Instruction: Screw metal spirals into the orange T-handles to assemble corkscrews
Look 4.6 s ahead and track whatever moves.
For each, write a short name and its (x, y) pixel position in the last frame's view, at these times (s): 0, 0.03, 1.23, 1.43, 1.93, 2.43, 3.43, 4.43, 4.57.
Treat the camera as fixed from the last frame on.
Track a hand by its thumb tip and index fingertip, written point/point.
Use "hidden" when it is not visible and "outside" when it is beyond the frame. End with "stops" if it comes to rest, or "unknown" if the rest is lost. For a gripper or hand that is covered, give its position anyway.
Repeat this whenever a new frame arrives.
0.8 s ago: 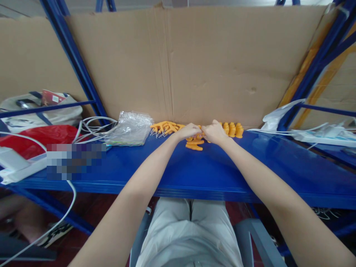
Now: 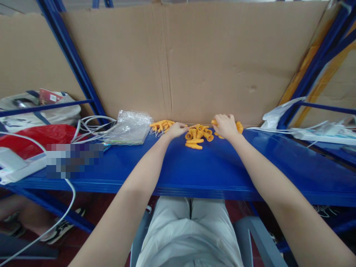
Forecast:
orange T-handle with metal spiral: (186, 126) (185, 126) (179, 118) (179, 121) (181, 124) stops
orange corkscrew sheath: (215, 122) (217, 121) (230, 125) (232, 126) hidden hidden (232, 128) stops
left hand: (189, 128)/(185, 133) (188, 128)/(185, 132) (181, 126)/(182, 121) (180, 128)/(181, 124) (180, 133)/(181, 128) (180, 132)/(181, 130) (179, 134)/(180, 129) (177, 131)/(179, 132) (177, 131)/(181, 131)

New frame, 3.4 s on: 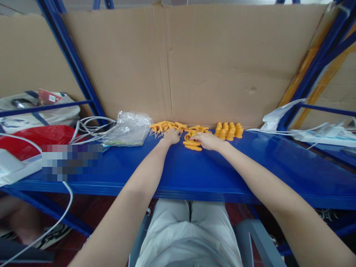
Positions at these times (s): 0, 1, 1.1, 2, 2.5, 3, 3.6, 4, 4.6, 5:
orange T-handle with metal spiral: (192, 142) (188, 145) (188, 143) (196, 128) (194, 130) (192, 130) (191, 131) (191, 131) (190, 131) (183, 129)
orange corkscrew sheath: hidden hidden hidden (202, 131) (199, 132) (199, 132) (200, 131) (201, 131) (203, 129) (227, 118)
left hand: (179, 135)/(180, 130) (177, 133)/(179, 133) (177, 132)/(180, 132) (197, 134)/(197, 119) (194, 134)/(196, 128) (188, 133)/(189, 126) (189, 134)/(189, 128) (189, 134)/(190, 129) (186, 135)/(187, 131) (181, 132)/(181, 128)
right hand: (199, 140)/(189, 139) (193, 143)/(188, 146) (192, 142)/(188, 144) (203, 130)/(201, 129) (198, 131)/(197, 130) (199, 132)/(199, 130) (200, 133)/(199, 129) (201, 133)/(200, 128) (207, 131)/(203, 127) (225, 119)/(226, 116)

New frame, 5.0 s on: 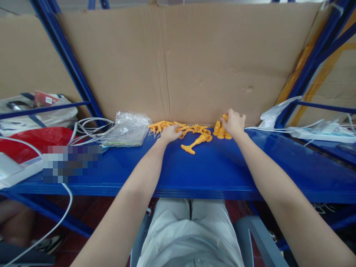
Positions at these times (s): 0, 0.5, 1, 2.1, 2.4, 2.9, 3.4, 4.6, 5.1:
orange corkscrew sheath: (225, 117) (236, 131) (236, 132) hidden hidden (236, 132) stops
left hand: (180, 132)/(179, 128) (186, 134)/(186, 130) (181, 127)/(183, 123) (179, 133)/(181, 126) (182, 132)/(185, 131) (191, 138)/(193, 133) (191, 133)/(194, 132) (192, 129)/(194, 130) (192, 131)/(192, 132)
right hand: (223, 118)/(224, 115) (234, 128)/(237, 126) (235, 129)/(236, 127) (233, 121)/(230, 122) (230, 121)/(228, 122) (212, 125)/(209, 126) (200, 135)/(194, 132) (198, 128)/(195, 121) (203, 131)/(201, 126)

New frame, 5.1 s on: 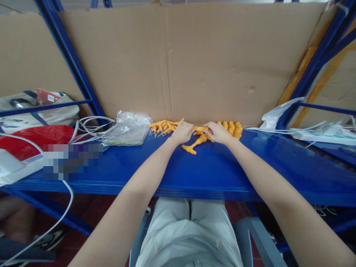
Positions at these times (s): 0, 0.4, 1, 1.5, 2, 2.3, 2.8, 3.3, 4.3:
left hand: (193, 131)/(193, 132) (194, 131)/(193, 132) (197, 133)/(195, 134) stops

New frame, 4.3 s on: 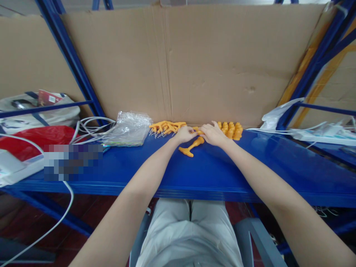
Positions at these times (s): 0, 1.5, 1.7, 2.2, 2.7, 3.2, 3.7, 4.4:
orange T-handle with metal spiral: (195, 131) (194, 130) (191, 126) (180, 120) (179, 123) stops
orange corkscrew sheath: (201, 133) (223, 133) hidden hidden hidden hidden hidden hidden
left hand: (198, 133)/(193, 137) (199, 132)/(198, 133) (191, 127)/(192, 125) (184, 127)/(185, 121) (181, 132)/(177, 126) (182, 131)/(178, 125) (189, 137)/(193, 128) (190, 132)/(193, 133)
right hand: (201, 134)/(199, 132) (222, 134)/(220, 129) (223, 129)/(222, 127) (207, 129)/(207, 128) (200, 134)/(195, 129) (200, 136)/(196, 130) (198, 135)/(199, 133) (199, 132)/(196, 129)

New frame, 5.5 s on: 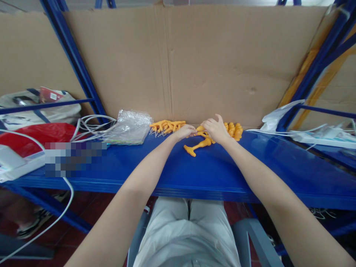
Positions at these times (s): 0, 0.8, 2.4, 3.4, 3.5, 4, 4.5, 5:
orange T-handle with metal spiral: (194, 131) (192, 135) (189, 121) (183, 121) stops
orange corkscrew sheath: (201, 129) (200, 133) hidden (245, 136) stops
orange corkscrew sheath: hidden hidden (212, 138) hidden hidden (206, 133) (204, 131) (212, 125)
left hand: (197, 132)/(196, 135) (196, 133)/(196, 136) (188, 126)/(191, 123) (184, 135)/(185, 128) (184, 135)/(185, 128) (188, 132)/(193, 126) (197, 131)/(198, 131) (201, 131)/(200, 134)

